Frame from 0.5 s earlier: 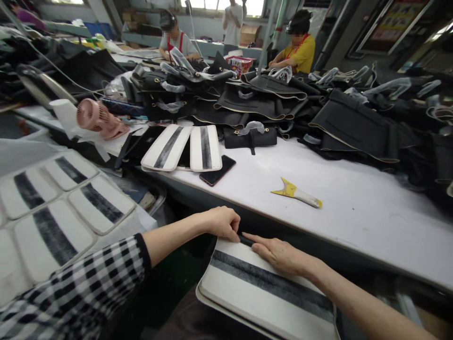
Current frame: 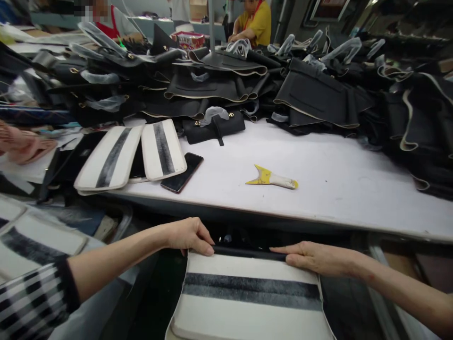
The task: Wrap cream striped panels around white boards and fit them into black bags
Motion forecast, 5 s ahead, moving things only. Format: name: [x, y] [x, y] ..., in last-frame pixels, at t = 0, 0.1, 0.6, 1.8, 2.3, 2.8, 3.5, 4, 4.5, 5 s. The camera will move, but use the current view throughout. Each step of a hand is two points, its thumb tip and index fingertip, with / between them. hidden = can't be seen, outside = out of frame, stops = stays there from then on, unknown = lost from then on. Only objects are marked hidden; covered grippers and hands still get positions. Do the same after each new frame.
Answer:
black bag with cream striped base panel: [251, 291] [250, 285] [251, 289] [252, 300] [254, 297] [255, 304] [256, 302] [250, 301] [247, 304] [244, 305]
left hand: [214, 253]/[215, 251] [216, 251]/[216, 250] [231, 253]/[230, 248] outside outside outside outside outside outside/[232, 339] outside
right hand: [286, 256]/[270, 248] [281, 253]/[266, 245] [241, 249]/[230, 239] unknown

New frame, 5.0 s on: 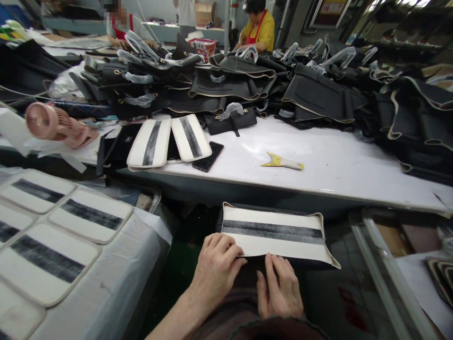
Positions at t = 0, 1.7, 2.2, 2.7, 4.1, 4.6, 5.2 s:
black bag with cream striped base panel: [273, 234] [270, 232] [274, 236] [285, 230] [295, 241] [293, 237] [288, 235]
yellow notched scraper tool: [282, 162] [282, 162] [282, 162] [282, 162] hidden hidden [368, 310]
right hand: [262, 272]/[268, 256] [233, 272]/[232, 252] [250, 278]/[249, 255] [314, 235]/[306, 224] unknown

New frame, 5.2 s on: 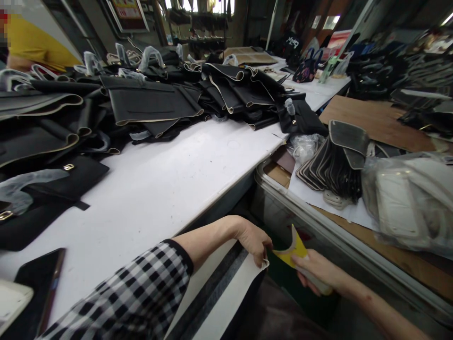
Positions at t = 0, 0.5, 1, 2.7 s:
black bag with cream striped base panel: [216, 293] [217, 288] [216, 288] [213, 324]
yellow notched scraper tool: [303, 263] [291, 284] [288, 288] [307, 324]
left hand: [261, 269]/[273, 251] [258, 266]/[273, 243] [259, 263]/[274, 245] [273, 280]/[261, 254]
right hand: [285, 255]/[295, 278] [281, 267]/[288, 285] [274, 268]/[277, 289] [291, 325]/outside

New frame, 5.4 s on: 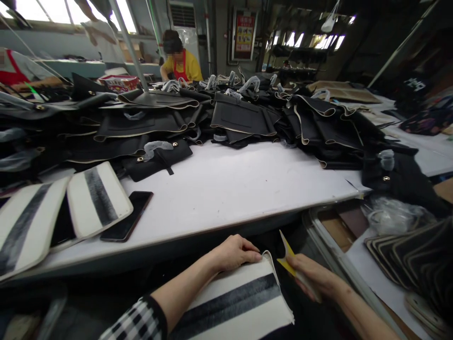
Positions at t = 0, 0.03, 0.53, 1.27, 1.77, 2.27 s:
black bag with cream striped base panel: [230, 306] [231, 306] [233, 304] [231, 307] [260, 273] [245, 300]
yellow notched scraper tool: [297, 269] [300, 273] [278, 243] [279, 252] [284, 270] [290, 291]
left hand: [262, 259]/[261, 254] [263, 259]/[261, 252] [265, 261]/[265, 247] [266, 259]/[258, 264] [268, 259]/[255, 268] [280, 253]/[268, 263]
right hand: [277, 257]/[285, 281] [280, 261]/[290, 285] [260, 232]/[272, 240] [258, 238]/[268, 248] unknown

